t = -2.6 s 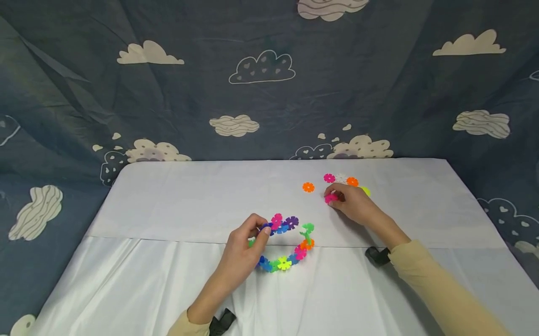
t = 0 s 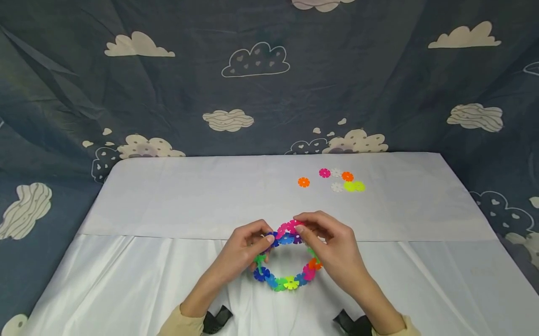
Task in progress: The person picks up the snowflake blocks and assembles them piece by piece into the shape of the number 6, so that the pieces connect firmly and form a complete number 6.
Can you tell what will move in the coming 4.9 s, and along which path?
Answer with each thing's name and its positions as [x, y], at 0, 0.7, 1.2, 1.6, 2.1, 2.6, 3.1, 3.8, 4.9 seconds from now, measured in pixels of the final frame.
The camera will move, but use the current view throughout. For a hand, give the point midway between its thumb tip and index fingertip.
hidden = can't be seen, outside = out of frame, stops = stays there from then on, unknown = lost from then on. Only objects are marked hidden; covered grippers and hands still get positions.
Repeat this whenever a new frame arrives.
left hand: [282, 239] [285, 239] [287, 241] [288, 244] [288, 245] [289, 245] [289, 244] [289, 244] [286, 225]

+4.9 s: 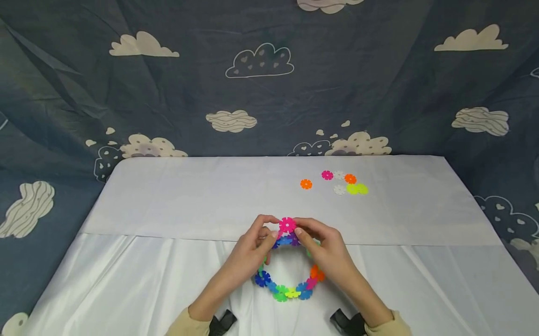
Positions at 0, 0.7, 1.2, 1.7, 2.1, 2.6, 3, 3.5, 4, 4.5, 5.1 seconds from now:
multicolored snowflake block ring assembly: [289, 268] [287, 277] [287, 279] [284, 277] [285, 278] [286, 275] [285, 276] [284, 275] [284, 276] [286, 277] [290, 280]
pink snowflake block: [287, 225] [282, 231] [280, 232] [276, 230] [278, 232] [278, 229] [277, 230] [276, 229] [276, 230] [278, 232] [283, 236]
yellow snowflake block: [362, 189] [362, 189] [362, 189] [362, 189] [362, 189] [362, 188] [363, 189] [360, 197] [348, 213] [329, 223] [303, 229]
right hand: [299, 226] [293, 233] [294, 236] [318, 220] [356, 205] [366, 186] [365, 189] [366, 193] [353, 208] [334, 217] [313, 226]

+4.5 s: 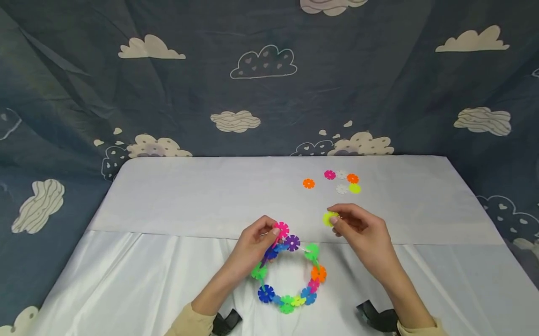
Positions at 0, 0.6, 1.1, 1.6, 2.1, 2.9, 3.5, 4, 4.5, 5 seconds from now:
multicolored snowflake block ring assembly: [289, 273] [293, 276] [295, 281] [296, 283] [296, 284] [296, 285] [288, 280] [279, 273] stops
pink snowflake block: [281, 230] [286, 234] [290, 239] [290, 240] [290, 240] [289, 243] [282, 235] [271, 230] stops
yellow snowflake block: [331, 219] [306, 224] [300, 230] [299, 233] [298, 233] [297, 234] [289, 225] [277, 219] stops
left hand: [287, 230] [293, 233] [295, 238] [296, 238] [295, 238] [296, 239] [290, 234] [279, 228] stops
right hand: [336, 215] [315, 224] [311, 228] [309, 232] [307, 232] [306, 234] [307, 225] [328, 215] [362, 187] [361, 188]

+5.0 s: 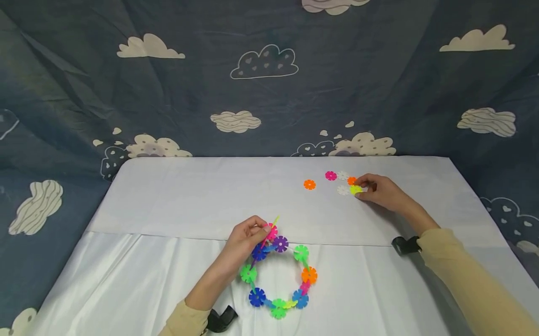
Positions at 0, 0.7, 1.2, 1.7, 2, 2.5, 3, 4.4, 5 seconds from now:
multicolored snowflake block ring assembly: [279, 275] [278, 274] [280, 276] [282, 277] [284, 280] [285, 286] [285, 287] [277, 271] [276, 270]
pink snowflake block: [269, 231] [271, 230] [274, 231] [276, 234] [278, 238] [283, 242] [284, 244] [268, 229] [266, 227]
yellow snowflake block: [275, 221] [276, 220] [281, 221] [283, 223] [285, 228] [291, 233] [291, 236] [272, 220] [270, 217]
yellow snowflake block: [356, 189] [356, 198] [344, 216] [326, 223] [314, 227] [305, 225] [302, 229] [278, 210] [274, 209]
left hand: [278, 230] [279, 228] [282, 228] [285, 230] [287, 234] [293, 239] [293, 242] [276, 227] [273, 225]
right hand: [362, 189] [364, 195] [349, 210] [331, 217] [321, 222] [313, 221] [307, 225] [319, 211] [320, 183]

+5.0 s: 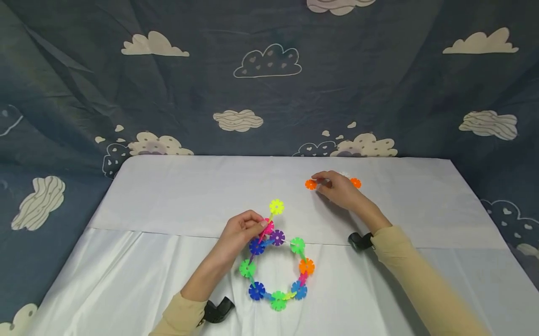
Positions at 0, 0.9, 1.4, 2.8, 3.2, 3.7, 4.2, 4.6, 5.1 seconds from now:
multicolored snowflake block ring assembly: [277, 269] [280, 273] [283, 278] [285, 289] [285, 290] [282, 290] [284, 291] [282, 289] [281, 288]
pink snowflake block: [267, 226] [264, 234] [266, 236] [271, 247] [272, 249] [269, 249] [269, 248] [265, 247] [263, 246]
yellow snowflake block: [271, 217] [267, 223] [269, 227] [277, 236] [278, 238] [275, 238] [275, 236] [269, 236] [267, 234]
yellow snowflake block: [276, 207] [269, 211] [273, 216] [283, 224] [284, 227] [281, 227] [280, 225] [273, 225] [271, 223]
orange snowflake block: [311, 185] [318, 201] [324, 211] [296, 221] [297, 223] [291, 225] [289, 223] [284, 220] [283, 218]
left hand: [274, 224] [275, 218] [279, 222] [288, 228] [289, 229] [287, 228] [286, 228] [283, 227] [281, 225]
right hand: [322, 184] [323, 199] [329, 209] [304, 223] [303, 224] [300, 225] [297, 224] [314, 216] [355, 193]

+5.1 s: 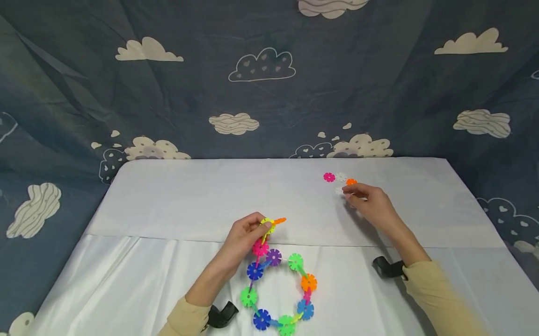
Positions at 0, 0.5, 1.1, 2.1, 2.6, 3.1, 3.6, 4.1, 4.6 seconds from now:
yellow snowflake block: [264, 237] [265, 236] [264, 237] [266, 238] [267, 240] [269, 243] [269, 247] [269, 245] [265, 246]
orange snowflake block: [280, 220] [280, 220] [280, 220] [282, 222] [284, 225] [286, 228] [287, 232] [285, 230] [281, 231]
white snowflake block: [340, 191] [341, 191] [345, 195] [330, 215] [308, 221] [302, 224] [298, 227] [298, 227] [292, 228]
left hand: [279, 227] [278, 227] [277, 227] [279, 229] [282, 230] [283, 234] [284, 238] [282, 234] [288, 224]
right hand: [352, 194] [348, 190] [352, 194] [336, 211] [315, 218] [309, 222] [306, 226] stops

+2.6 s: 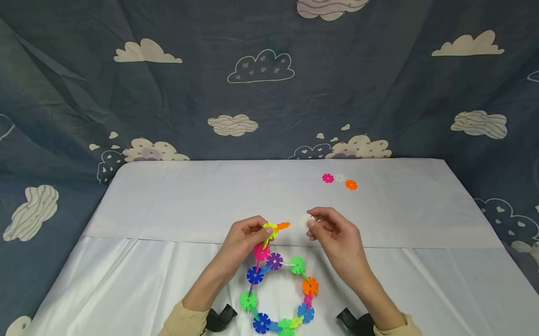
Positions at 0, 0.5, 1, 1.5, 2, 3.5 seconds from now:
multicolored snowflake block ring assembly: [280, 293] [280, 294] [278, 298] [278, 297] [277, 299] [279, 304]
pink snowflake block: [262, 253] [263, 255] [264, 258] [264, 257] [261, 259] [254, 265]
yellow snowflake block: [266, 242] [268, 245] [269, 248] [269, 246] [264, 248] [255, 254]
yellow snowflake block: [270, 231] [272, 233] [274, 235] [272, 233] [268, 236] [256, 242]
orange snowflake block: [283, 226] [285, 229] [286, 233] [285, 232] [280, 233] [265, 234]
white snowflake block: [307, 222] [301, 226] [298, 229] [298, 229] [291, 230] [273, 225]
right hand: [314, 219] [308, 223] [306, 227] [304, 227] [302, 226] [352, 196]

